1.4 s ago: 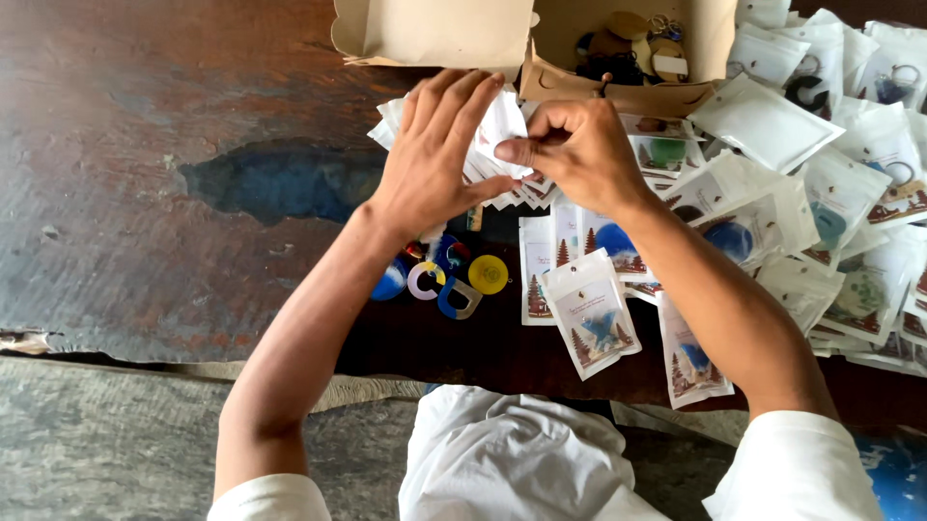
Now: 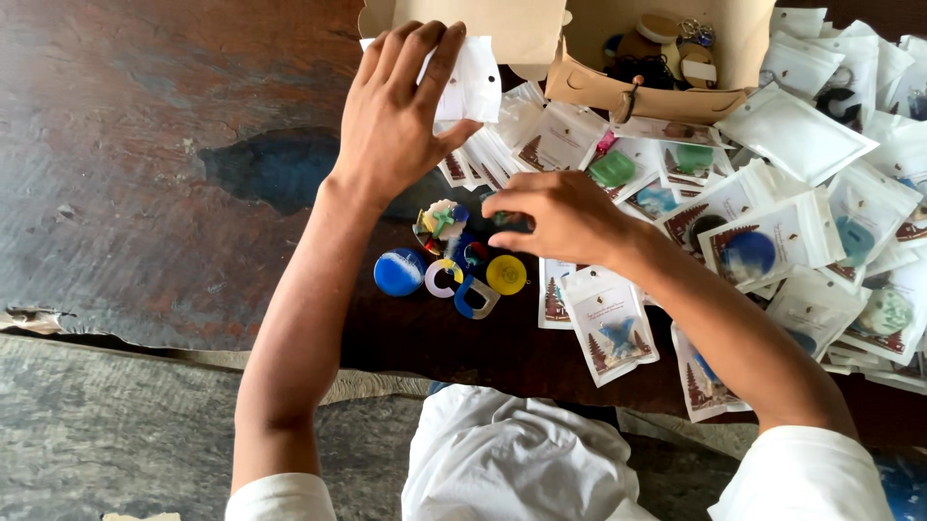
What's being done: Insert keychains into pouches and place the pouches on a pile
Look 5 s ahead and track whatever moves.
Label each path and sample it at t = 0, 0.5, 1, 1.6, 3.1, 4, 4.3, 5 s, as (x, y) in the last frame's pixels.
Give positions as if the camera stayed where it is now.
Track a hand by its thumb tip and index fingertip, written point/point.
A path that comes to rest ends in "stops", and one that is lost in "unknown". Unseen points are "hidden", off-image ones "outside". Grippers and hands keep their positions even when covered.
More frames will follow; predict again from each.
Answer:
white printed zip pouch: (452, 81) (490, 114) (516, 137) (530, 147) (561, 138) (529, 185) (538, 186) (541, 178)
dark green rectangular keychain: (507, 221) (550, 126) (540, 138) (523, 165) (528, 136) (512, 208) (520, 209) (528, 201)
left hand: (479, 120)/(458, 28) (504, 157)/(494, 61) (536, 179)/(524, 88) (545, 194)/(537, 107) (517, 144)/(518, 131) (531, 150)/(499, 172) (523, 149)/(499, 170) (511, 145)/(501, 151)
right hand: (494, 245)/(488, 217) (559, 147)/(560, 125) (544, 156)/(541, 126) (533, 171)/(534, 152) (551, 158)/(566, 135) (544, 168)/(550, 180) (535, 161)/(548, 171) (560, 153)/(571, 165)

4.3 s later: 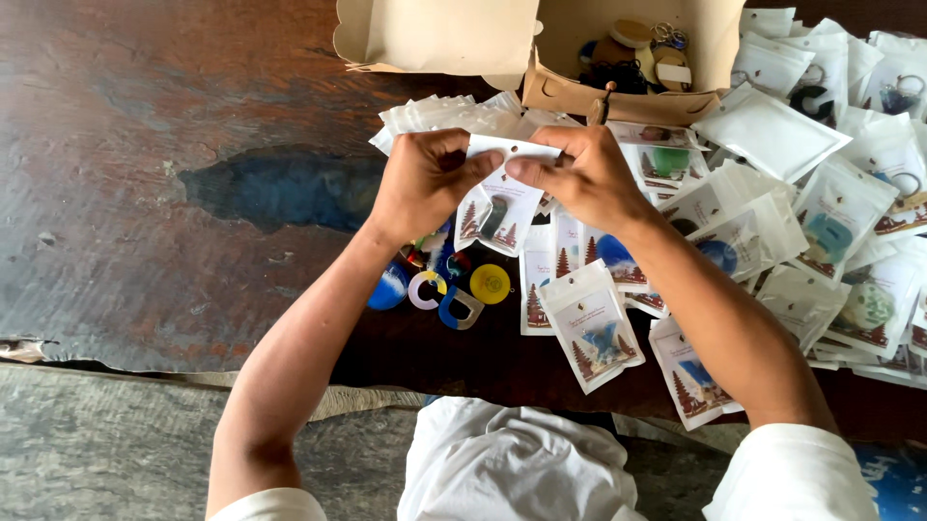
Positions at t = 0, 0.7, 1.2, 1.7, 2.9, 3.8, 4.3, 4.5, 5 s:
white printed zip pouch: (503, 195) (503, 188) (645, 169) hidden (639, 161) stops
dark green rectangular keychain: (494, 217) (498, 209) (639, 190) hidden (620, 175) stops
white printed zip pouch: hidden hidden (528, 150) (528, 150) (528, 150) (492, 126) (504, 126) (511, 99) (500, 152)
left hand: (496, 157)/(474, 178) (483, 154)/(474, 160) (440, 152)/(426, 160) (434, 174)/(423, 181) (418, 146)/(397, 154) (450, 139)/(453, 141) (445, 125)/(448, 124) (494, 141)/(449, 79) (535, 195)/(503, 102)
right hand: (508, 169)/(523, 178) (534, 160)/(546, 171) (655, 135)/(693, 154) (598, 172)/(565, 157) (510, 193)/(504, 168) (507, 169)/(497, 157) (543, 116)/(545, 113) (560, 96)/(560, 95) (513, 170)/(530, 173)

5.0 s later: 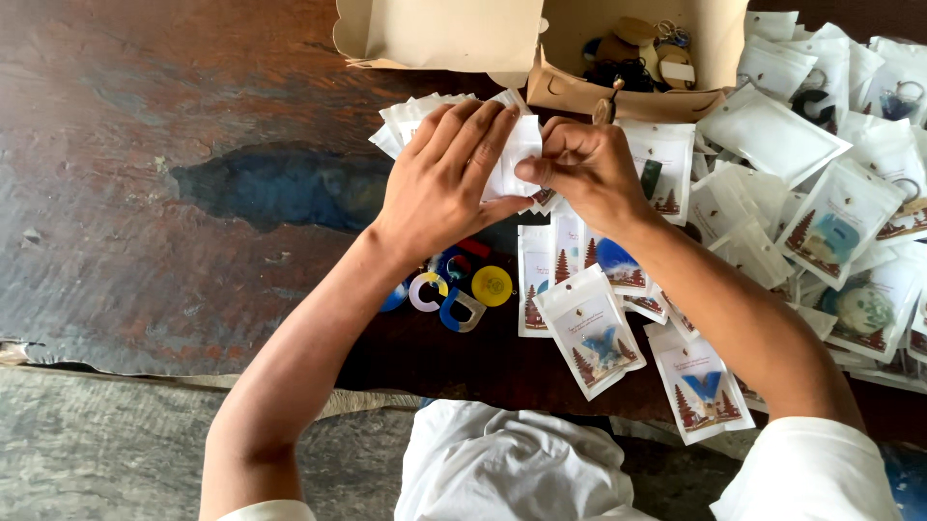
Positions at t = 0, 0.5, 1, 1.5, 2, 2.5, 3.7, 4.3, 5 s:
white printed zip pouch: (504, 156) (433, 108) (441, 124) (451, 135) (467, 141) (487, 160) (496, 182) (519, 152) (509, 132)
pink rectangular keychain: (472, 247) (472, 247) (472, 247) (483, 269) (530, 174) (524, 140) hidden (498, 153) (488, 133)
left hand: (539, 200)/(508, 106) (482, 159)/(439, 59) (487, 171)/(451, 72) (496, 179)/(463, 83) (505, 187)/(473, 92) (524, 207)/(497, 115) (562, 239)/(543, 171) (499, 169)/(494, 144) (486, 152)/(488, 131)
right hand: (516, 174)/(533, 177) (494, 223)/(492, 211) (491, 228)/(483, 222) (489, 293)/(468, 258) (530, 163)/(527, 154) (530, 168)/(540, 134) (506, 189)/(511, 170) (525, 154)/(539, 145) (528, 147)/(522, 131)

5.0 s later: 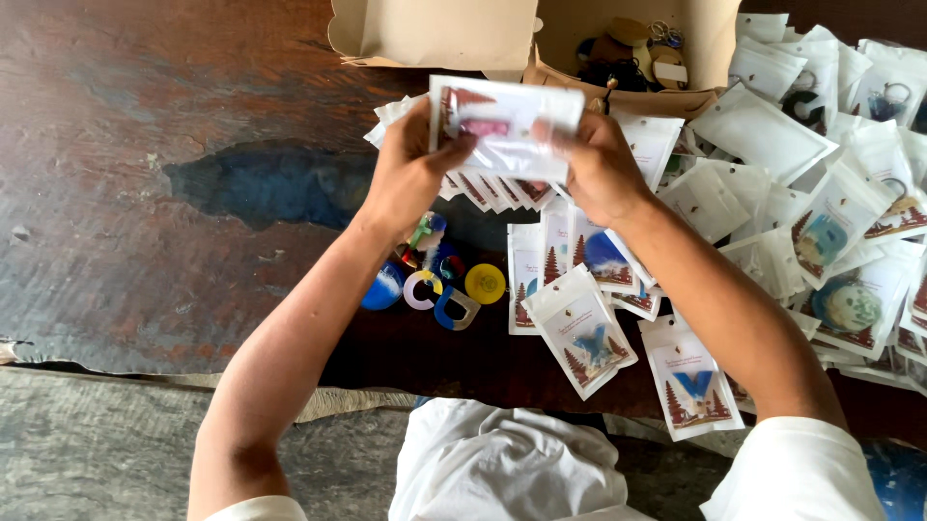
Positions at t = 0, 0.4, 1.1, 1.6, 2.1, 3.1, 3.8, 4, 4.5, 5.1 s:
white printed zip pouch: (505, 129) (511, 150) (497, 185) (513, 211) stops
pink rectangular keychain: (485, 127) (502, 170) (499, 204) (513, 201) stops
white printed zip pouch: hidden hidden hidden (491, 136) (505, 122) (500, 159) (453, 122) (456, 127) (468, 138) (492, 159)
yellow round keychain: (484, 284) (484, 284) (484, 284) (484, 284) (484, 284) (484, 284) (488, 234) (519, 141) (527, 135) (504, 169)
left hand: (483, 149)/(485, 127) (469, 117)/(474, 129) (491, 143)/(452, 174) (468, 165)/(456, 110) (462, 127)/(465, 113) (508, 217)/(516, 123) (461, 176)/(460, 72) (468, 178)/(462, 78) (481, 191)/(470, 90) (538, 228)/(530, 149)
right hand: (525, 144)/(518, 128) (552, 127)/(554, 145) (543, 151)/(561, 172) (656, 132)/(666, 119) (542, 133)/(549, 124) (504, 181)/(521, 183) (505, 272)/(488, 222) (521, 180)/(517, 130) (533, 148)/(535, 104) (512, 187)/(515, 174)

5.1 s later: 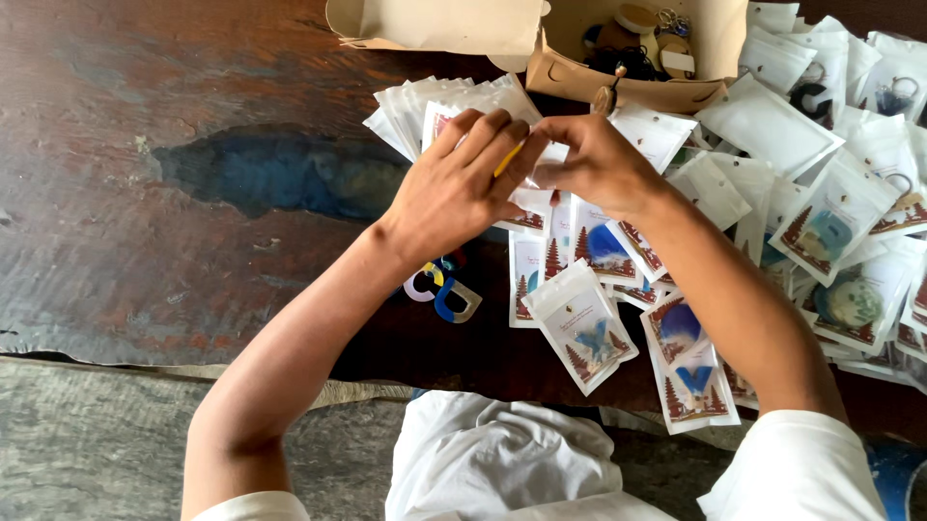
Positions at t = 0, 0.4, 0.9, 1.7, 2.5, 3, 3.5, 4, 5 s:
white printed zip pouch: (527, 207) (527, 207) (527, 207) (527, 207) (527, 207) (527, 207) (519, 192) (571, 192) (566, 208)
white printed zip pouch: (495, 148) (518, 139) (509, 129) (512, 114) (514, 182) (569, 202) (562, 230) (628, 230) (623, 226)
yellow round keychain: (508, 158) (512, 130) (498, 119) (493, 130) (506, 213) (566, 223) (565, 231) (630, 229) (612, 233)
left hand: (543, 220)/(537, 138) (503, 133)/(458, 53) (484, 137)/(474, 111) (475, 105)/(477, 116) (494, 151)/(484, 158) (435, 93)/(442, 106) (477, 151)/(464, 97) (499, 149)/(470, 127) (516, 142)/(486, 99)
right hand: (516, 177)/(519, 164) (552, 161)/(590, 93) (536, 147)/(567, 161) (571, 107)/(571, 123) (539, 163)/(556, 181) (596, 161)/(607, 131) (507, 220)/(498, 161) (579, 214)/(559, 183) (527, 156)/(523, 149)

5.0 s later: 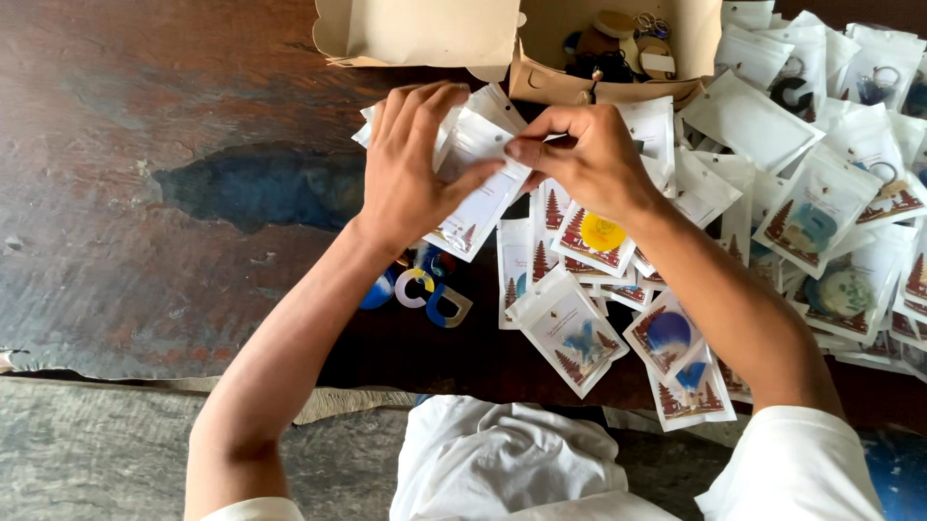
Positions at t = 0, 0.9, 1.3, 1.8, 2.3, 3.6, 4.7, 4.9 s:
white printed zip pouch: (475, 181) (485, 151) (485, 156) (478, 165) (376, 99) (465, 153) (466, 159) (469, 164)
blue letter D keychain: (449, 307) (449, 307) (449, 307) (449, 307) (449, 307) (510, 129) (493, 162) (495, 171)
left hand: (495, 150)/(464, 110) (502, 180)/(487, 92) (515, 181)/(494, 101) (521, 216)/(509, 121) (438, 133)/(389, 40) (504, 191)/(474, 98) (508, 198)/(487, 107) (509, 202)/(494, 116)
right hand: (508, 162)/(505, 156) (497, 165)/(500, 162) (498, 158)/(508, 163) (481, 193)/(485, 153) (446, 377)/(443, 293) (521, 138)/(525, 132) (512, 167)/(510, 146) (511, 164)/(510, 145)

